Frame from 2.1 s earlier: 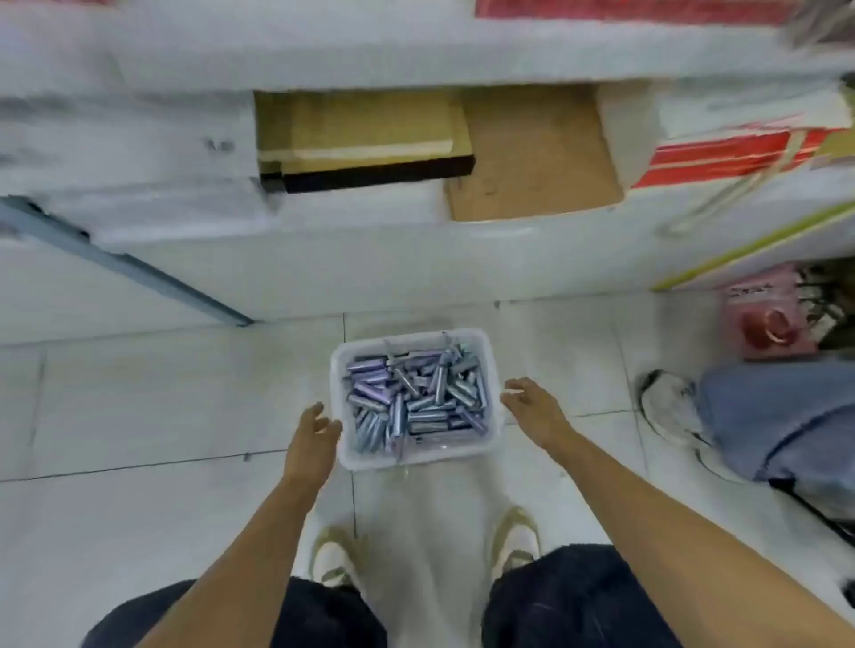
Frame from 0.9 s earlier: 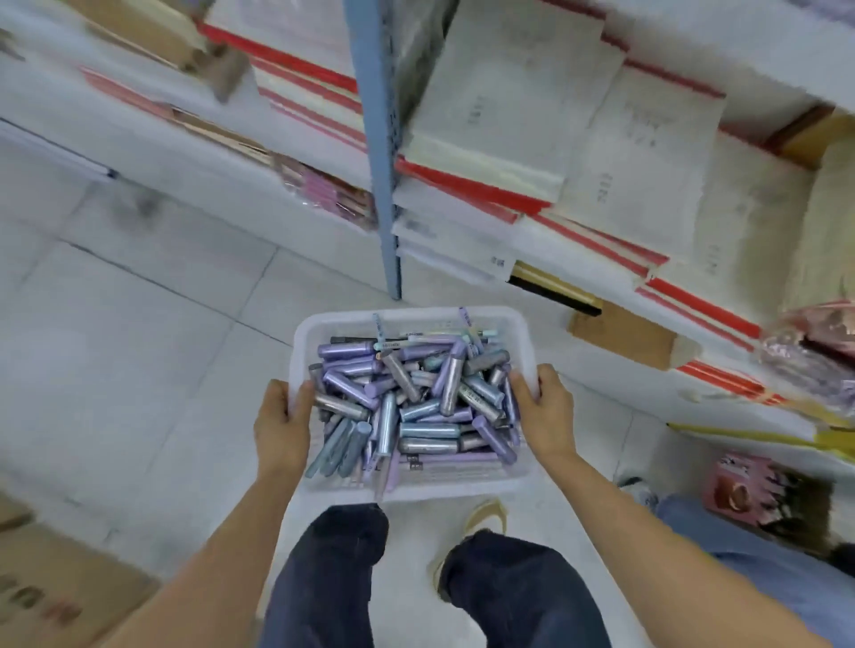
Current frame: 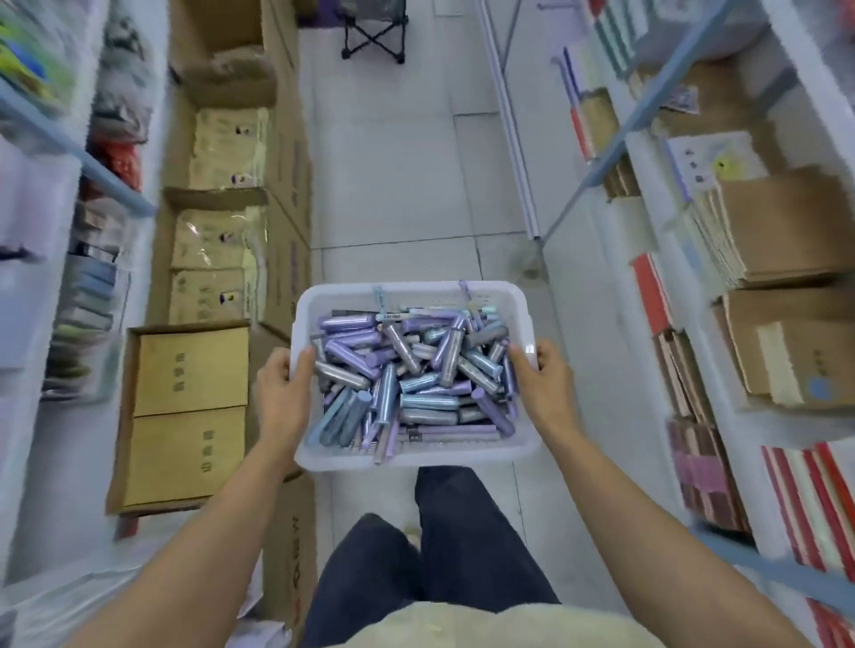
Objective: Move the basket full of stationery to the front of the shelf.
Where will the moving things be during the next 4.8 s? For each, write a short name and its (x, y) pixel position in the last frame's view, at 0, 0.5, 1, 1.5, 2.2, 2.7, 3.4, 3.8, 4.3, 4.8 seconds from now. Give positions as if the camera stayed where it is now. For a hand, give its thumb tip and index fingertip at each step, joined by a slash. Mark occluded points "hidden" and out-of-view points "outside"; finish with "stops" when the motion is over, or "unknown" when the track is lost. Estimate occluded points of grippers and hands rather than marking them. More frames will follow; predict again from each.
white plastic basket of stationery: (414, 375) (330, 154) outside outside outside outside outside outside outside outside
left hand: (310, 345)/(304, 370) (230, 120)/(238, 145) outside outside outside outside outside outside outside outside
right hand: (513, 344)/(524, 367) (412, 118)/(422, 134) outside outside outside outside outside outside outside outside

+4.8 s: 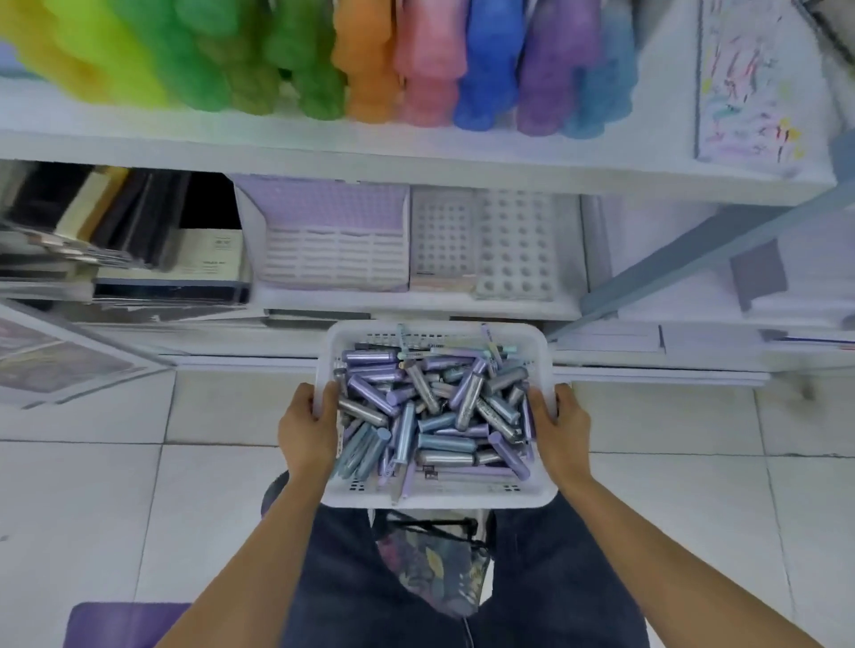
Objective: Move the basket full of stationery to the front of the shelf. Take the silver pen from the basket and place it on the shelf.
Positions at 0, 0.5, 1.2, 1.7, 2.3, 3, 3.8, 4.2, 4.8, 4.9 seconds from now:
silver pen tube: hidden hidden hidden hidden hidden (423, 389) (457, 357) (510, 285) (533, 227) (523, 206)
silver pen tube: hidden hidden hidden hidden hidden (398, 396) (422, 372) (427, 326) (439, 297) (435, 289)
purple pen tube: hidden hidden hidden hidden hidden hidden (425, 355) (422, 305) (432, 274) (426, 265)
silver pen tube: hidden hidden hidden hidden (401, 396) (392, 392) (414, 366) (413, 318) (426, 288) (421, 279)
left hand: (329, 385)/(321, 417) (365, 396)/(362, 412) (381, 390)/(379, 400) (394, 414)/(399, 400) (410, 396)/(403, 402) (405, 396)/(403, 400) (444, 372)/(439, 371) (449, 324)/(447, 311) (460, 295)/(457, 275) (455, 281)/(450, 271)
right hand: (534, 389)/(546, 415) (486, 401)/(493, 414) (477, 395)/(481, 407) (440, 398)/(443, 387) (439, 391)/(439, 390) (420, 395)/(427, 388) (456, 368)/(457, 353) (523, 305)/(529, 292) (540, 240)/(552, 226) (528, 216)/(537, 203)

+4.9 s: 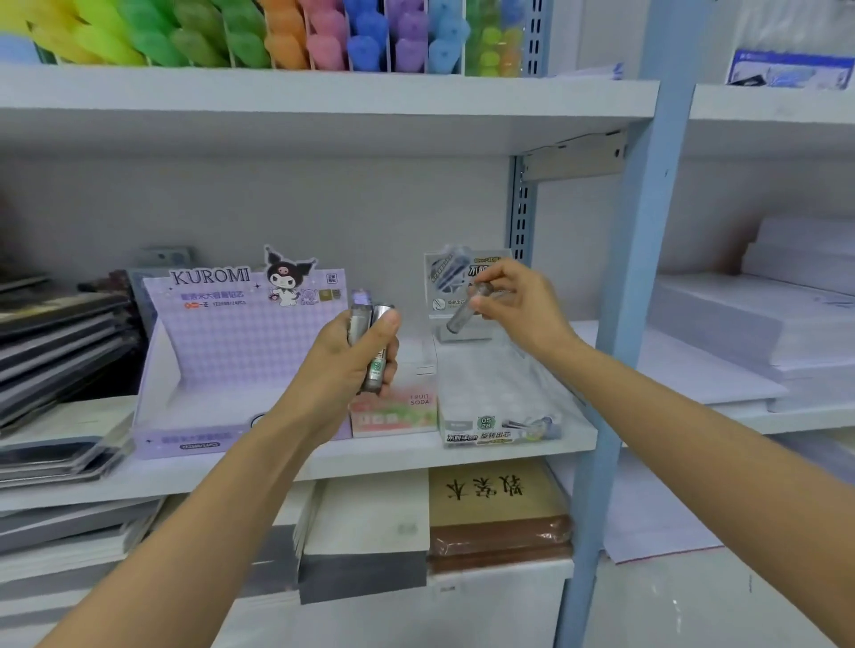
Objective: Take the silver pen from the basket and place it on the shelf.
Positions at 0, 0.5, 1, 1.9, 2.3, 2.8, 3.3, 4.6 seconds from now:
silver pen tube: (468, 309) (443, 330) (442, 334) hidden hidden (442, 342) stops
silver pen tube: (378, 347) (372, 337) (388, 341) (423, 312) (441, 346) (463, 315) (445, 337) hidden
purple pen tube: (361, 302) (353, 299) (370, 308) (364, 302) (394, 314) (383, 319) (388, 325) (435, 321)
silver pen tube: (358, 329) (351, 322) (364, 332) (349, 319) (370, 330) (365, 323) (358, 337) (382, 337)
left hand: (398, 310)/(394, 328) (395, 313)/(387, 322) (412, 334)/(398, 330) (411, 301)/(408, 318) (430, 327)/(426, 339) (399, 320)/(410, 320) (401, 328)/(403, 319) (417, 319)/(427, 332)
right hand: (472, 300)/(475, 284) (444, 330)/(440, 311) (443, 323)/(441, 316) (435, 354)/(454, 329) (441, 307)/(422, 289) (471, 300)/(472, 290) (445, 323)/(446, 313) (452, 304)/(446, 278)

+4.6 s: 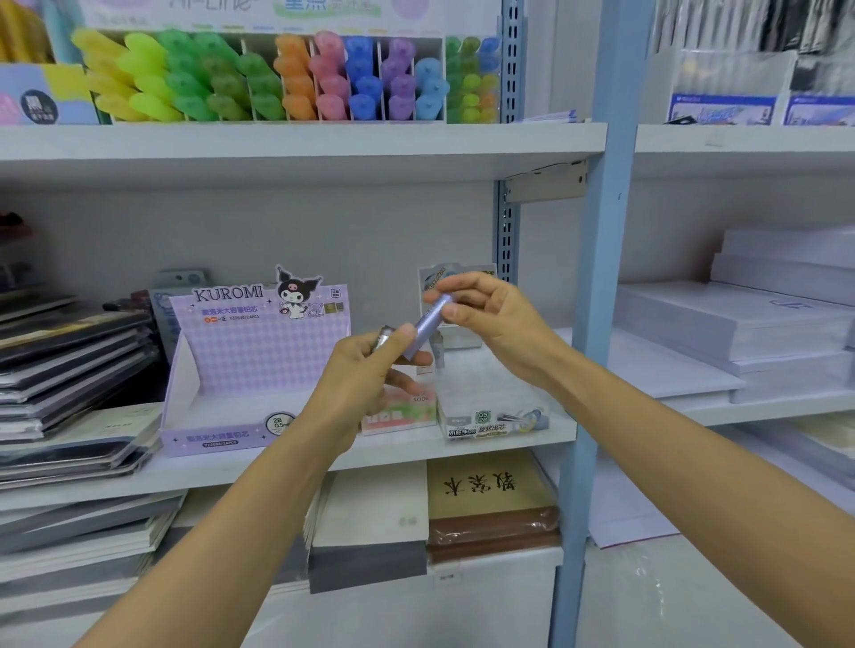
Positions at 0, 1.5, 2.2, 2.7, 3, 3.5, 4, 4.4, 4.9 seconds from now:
purple pen tube: (427, 326) (450, 343) stops
silver pen tube: (382, 341) (388, 358) (424, 352) (463, 328) (444, 350) (439, 353) hidden hidden hidden
left hand: (412, 323)/(421, 336) (401, 352)/(410, 345) (428, 343)/(428, 349) (441, 425)/(451, 395) (444, 455)/(452, 405) (441, 455)/(450, 406) (416, 574)/(422, 560) outside outside
right hand: (442, 311)/(436, 289) (450, 337)/(446, 333) (430, 321)/(416, 310) (473, 311)/(472, 299) (447, 339)/(447, 329) (445, 351)/(439, 343) (437, 480)/(438, 492) outside outside

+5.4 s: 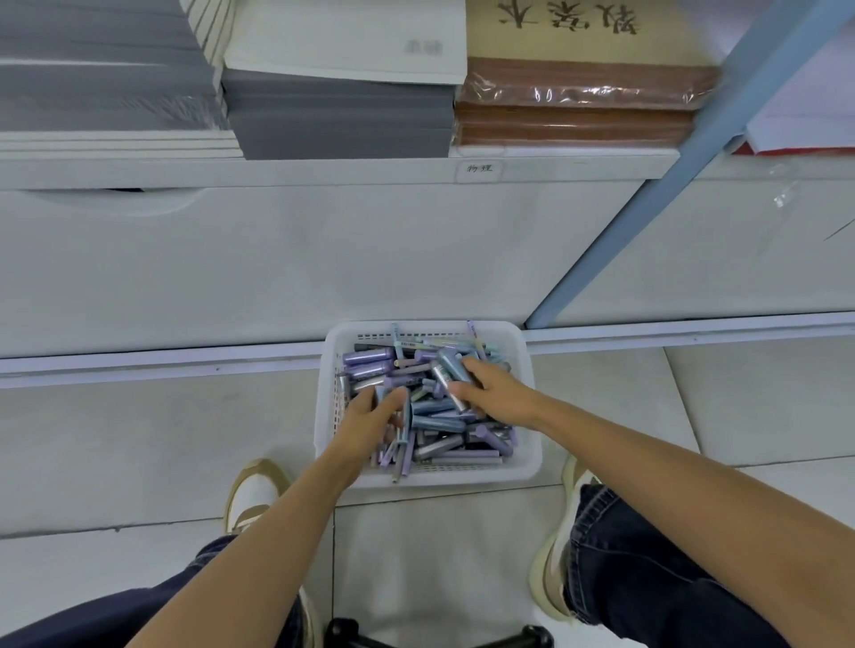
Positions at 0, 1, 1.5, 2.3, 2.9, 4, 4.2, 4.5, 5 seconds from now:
purple pen tube: hidden (433, 365) (422, 274) hidden hidden hidden hidden hidden hidden
light blue pen tube: (456, 370) (374, 378) (360, 256) hidden hidden hidden hidden hidden hidden
silver pen tube: hidden (361, 393) (340, 274) hidden hidden hidden hidden hidden hidden
left hand: (401, 390)/(400, 407) (393, 385)/(389, 394) (399, 254)/(379, 268) unknown
right hand: (448, 384)/(452, 386) (427, 369)/(436, 345) (435, 288)/(444, 274) unknown

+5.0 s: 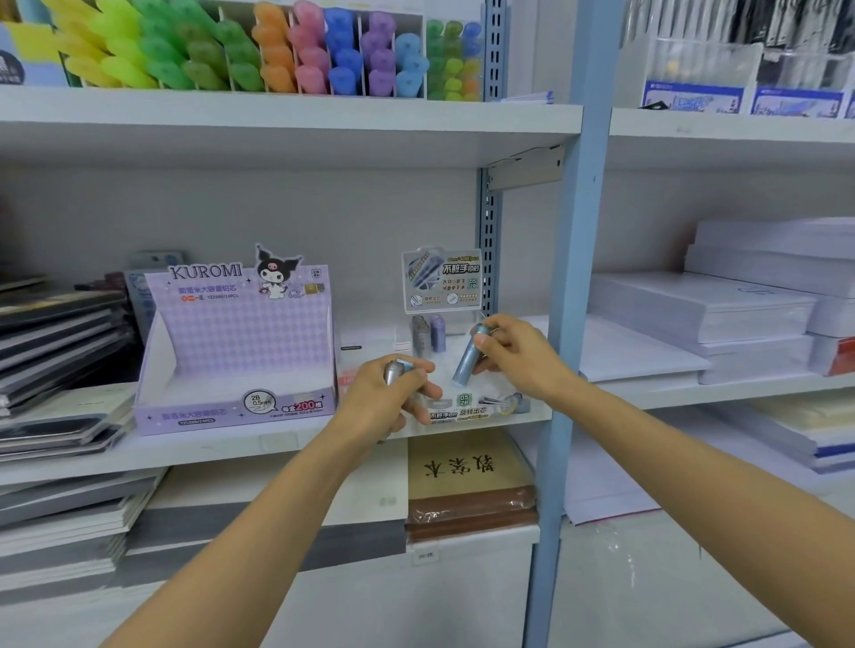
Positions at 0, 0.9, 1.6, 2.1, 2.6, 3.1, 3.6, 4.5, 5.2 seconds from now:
light blue pen tube: (470, 355) (456, 325) hidden hidden hidden hidden (457, 331) (457, 331) hidden
light blue pen tube: (403, 370) (400, 350) (416, 358) (424, 322) (448, 346) (463, 318) (462, 332) (461, 336) hidden
silver pen tube: (393, 375) (384, 360) (394, 357) (368, 341) (399, 344) (402, 353) (408, 361) (444, 319) (428, 340)
left hand: (420, 369)/(433, 366) (413, 348)/(418, 331) (424, 345)/(428, 348) (416, 325)/(413, 322) (444, 334)/(442, 335) (401, 325)/(423, 332) (419, 362)/(421, 352) (441, 410)/(437, 367) (437, 439)/(449, 388)
right hand: (477, 336)/(473, 336) (460, 317)/(450, 306) (437, 312)/(423, 307) (452, 333)/(452, 325) (439, 312)/(424, 304) (471, 298)/(465, 289) (461, 317)/(458, 307) (455, 299)/(449, 285) (429, 335)/(425, 323)

